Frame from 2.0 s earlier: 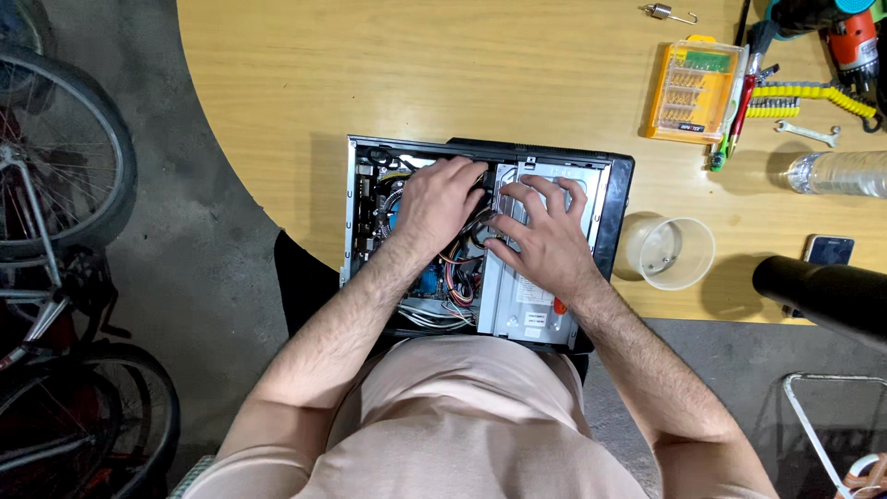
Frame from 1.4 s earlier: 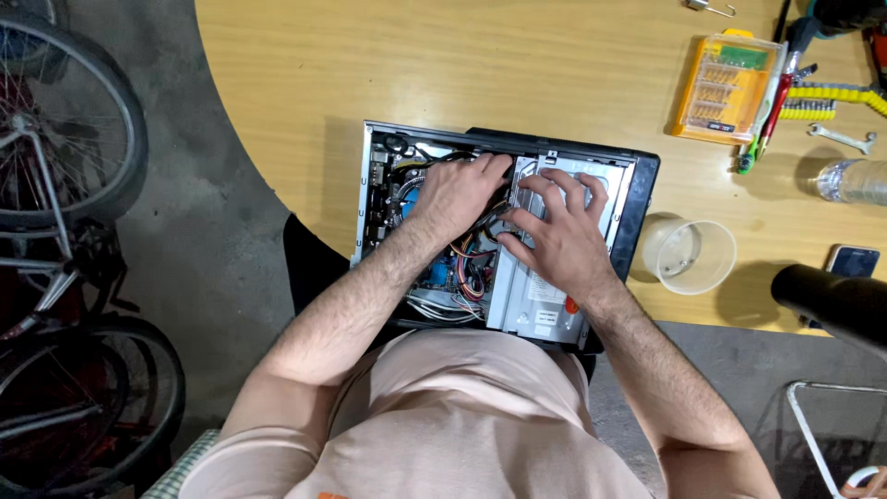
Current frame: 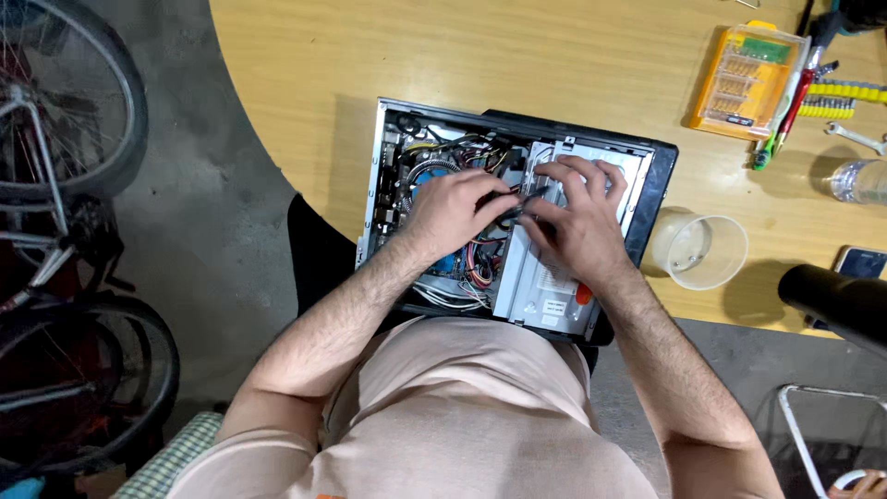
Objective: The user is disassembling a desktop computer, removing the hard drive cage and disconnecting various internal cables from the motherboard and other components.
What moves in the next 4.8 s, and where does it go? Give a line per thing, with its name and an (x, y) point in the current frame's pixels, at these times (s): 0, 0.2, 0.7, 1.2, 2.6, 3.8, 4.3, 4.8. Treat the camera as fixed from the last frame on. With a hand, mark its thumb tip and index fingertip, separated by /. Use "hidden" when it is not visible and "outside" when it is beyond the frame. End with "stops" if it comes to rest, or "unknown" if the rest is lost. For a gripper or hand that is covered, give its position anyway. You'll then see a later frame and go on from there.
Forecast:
grey metal drive cage with drives: (557, 243) (557, 243) (557, 243) (557, 243) (582, 245) (578, 243) stops
red-handled screwdriver: (583, 292) (583, 292) (583, 292) (587, 285) (640, 273) (655, 261) hidden hidden
left hand: (510, 195)/(508, 184) (514, 203)/(509, 208) (495, 187)/(475, 198) (511, 200)/(506, 188) (575, 254)/(519, 217) (577, 260)/(537, 198) (572, 263)/(524, 217) (574, 265)/(524, 223)
right hand: (520, 220)/(525, 208) (520, 216)/(528, 207) (538, 207)/(535, 206) (561, 216)/(563, 210) (640, 280)/(640, 275) (575, 279)/(608, 240) stops

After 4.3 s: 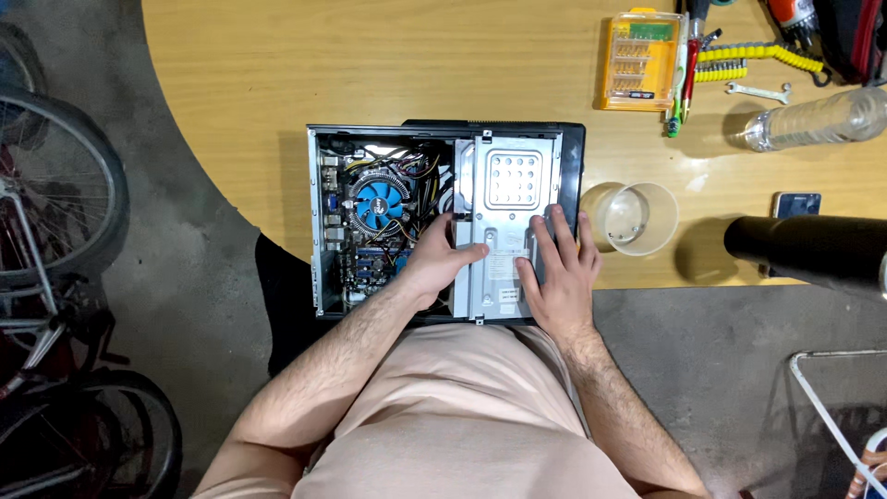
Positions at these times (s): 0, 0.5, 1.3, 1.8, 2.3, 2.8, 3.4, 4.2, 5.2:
grey metal drive cage with drives: (506, 226) (508, 227) (496, 228) (501, 230) (550, 234) (549, 233) (545, 235) (545, 233) (501, 234)
left hand: (501, 244)/(459, 213) (501, 245)/(461, 219) (492, 254)/(467, 229) (503, 253)/(462, 229) (495, 274)/(515, 225) (512, 264)/(495, 230) (532, 261)/(502, 225) (535, 261)/(520, 211) (485, 223)/(527, 236)
right hand: (519, 257)/(534, 219) (520, 258)/(534, 219) (549, 253)/(550, 216) (541, 249)/(543, 215) (531, 284)/(572, 212) (533, 279)/(574, 215) (548, 272)/(569, 217) (543, 278)/(558, 218) (486, 290)/(520, 222)

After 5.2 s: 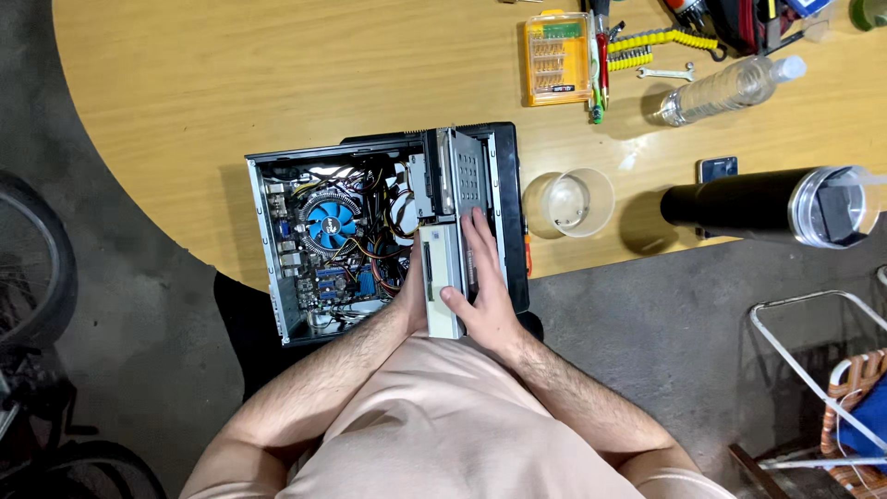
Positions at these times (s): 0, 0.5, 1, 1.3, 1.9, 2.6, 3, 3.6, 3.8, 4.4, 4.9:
grey metal drive cage with drives: (452, 231) (451, 240) (452, 274) (440, 268) (429, 262) (423, 281) (424, 279) (377, 277) (355, 276) (390, 336) (327, 266)
left hand: (433, 222)/(477, 230) (425, 234)/(469, 238) (401, 265)/(456, 277) (397, 293)/(393, 261) (375, 288)/(380, 279) (341, 231)/(355, 245) (349, 236)/(356, 249) (371, 335)/(347, 299) (347, 350)/(299, 309) (288, 333)/(298, 328) (218, 395)/(305, 314)
right hand: (444, 286)/(466, 217) (457, 319)/(468, 229) (487, 259)/(478, 243) (460, 269)/(473, 236) (448, 273)/(464, 223) (450, 295)/(460, 232) (449, 294)/(460, 223) (403, 291)/(422, 232) (401, 268)/(400, 219) (440, 256)/(422, 255) (375, 266)/(374, 231)

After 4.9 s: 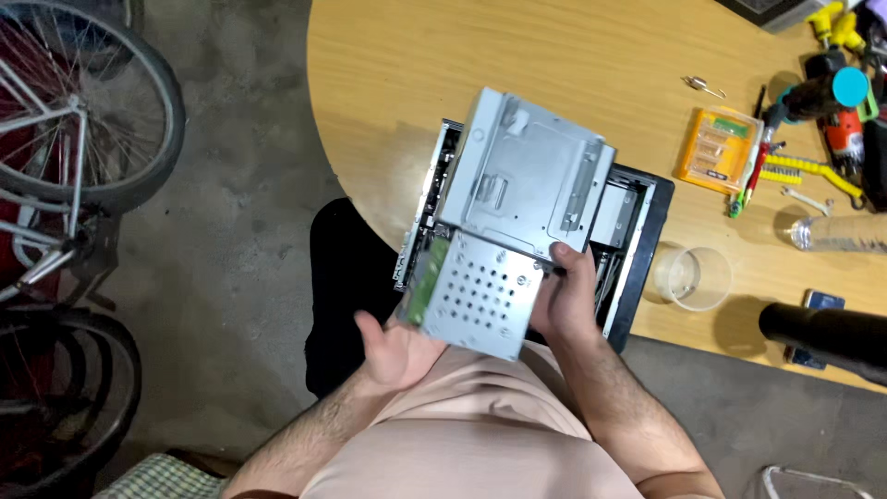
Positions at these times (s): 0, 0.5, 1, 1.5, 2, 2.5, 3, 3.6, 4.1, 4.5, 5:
grey metal drive cage with drives: (509, 229) (424, 182) (322, 132) (366, 132) (366, 126) (368, 124) (371, 121) (384, 122) stops
left hand: (354, 300)/(442, 266) (380, 269)/(375, 240) (306, 211)/(296, 192) (341, 192)/(323, 199) (340, 178)/(339, 173) (347, 190)/(327, 208) (346, 184)/(335, 199) (424, 244)/(445, 234) (579, 288)/(499, 275) (531, 339)/(562, 308) (519, 270)/(516, 239)
right hand: (541, 247)/(540, 220) (468, 206)/(490, 170) (455, 297)/(441, 294) (470, 292)/(473, 300) (470, 295)/(469, 298) (473, 304)/(463, 302) (472, 302)/(464, 297) (485, 284)/(471, 279) (558, 253)/(508, 269) (670, 360)/(577, 307) (558, 303)/(551, 281)

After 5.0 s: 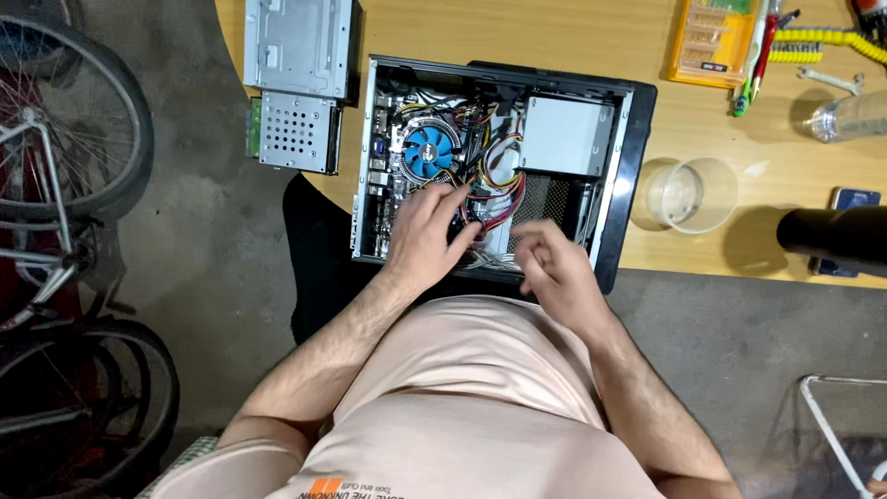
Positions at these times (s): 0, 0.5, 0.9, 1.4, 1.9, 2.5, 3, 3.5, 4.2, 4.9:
black SATA data cable: (474, 155) (474, 155) (474, 155) (474, 162) (468, 161) (477, 149) (508, 207) (432, 178) (403, 173) (466, 150)
multicolored power cable with black connectors: hidden hidden hidden hidden hidden hidden (468, 211) (468, 211) (483, 232) (474, 252)
left hand: (477, 224)/(468, 189) (470, 227)/(471, 197) (466, 219)/(471, 192) (465, 207)/(467, 188) (468, 202)/(464, 222) (484, 192)/(467, 213) (497, 259)/(481, 267) (414, 227)/(425, 254) (386, 223)/(399, 243) (444, 240)/(441, 240)
right hand: (524, 254)/(514, 230) (490, 171)/(492, 158) (491, 170)/(501, 162) (504, 197)/(507, 187) (489, 226)/(478, 214) (504, 115)/(494, 93) (510, 178)/(510, 153) (456, 226)/(466, 185) (507, 235)/(491, 219) (490, 276)/(494, 274)

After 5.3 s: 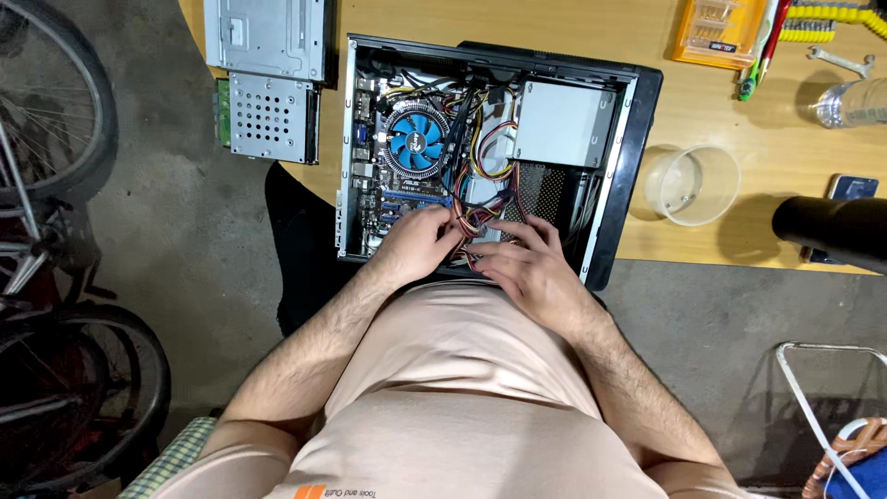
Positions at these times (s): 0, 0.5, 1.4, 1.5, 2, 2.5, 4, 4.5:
multicolored power cable with black connectors: (467, 252) (457, 254) (446, 272) (447, 274) (532, 303) (579, 294) (588, 257) (588, 257)
left hand: (460, 232)/(457, 230) (447, 231)/(441, 243) (430, 216)/(439, 227) (419, 221)/(421, 237) (489, 313)/(484, 318) (567, 372)/(570, 366) (433, 222)/(441, 220) (454, 218)/(446, 223)
right hand: (479, 271)/(476, 268) (481, 265)/(475, 263) (472, 273)/(468, 256) (470, 285)/(474, 263) (552, 244)/(575, 239) (569, 289)/(556, 262) (477, 257)/(473, 250) (497, 221)/(517, 217)

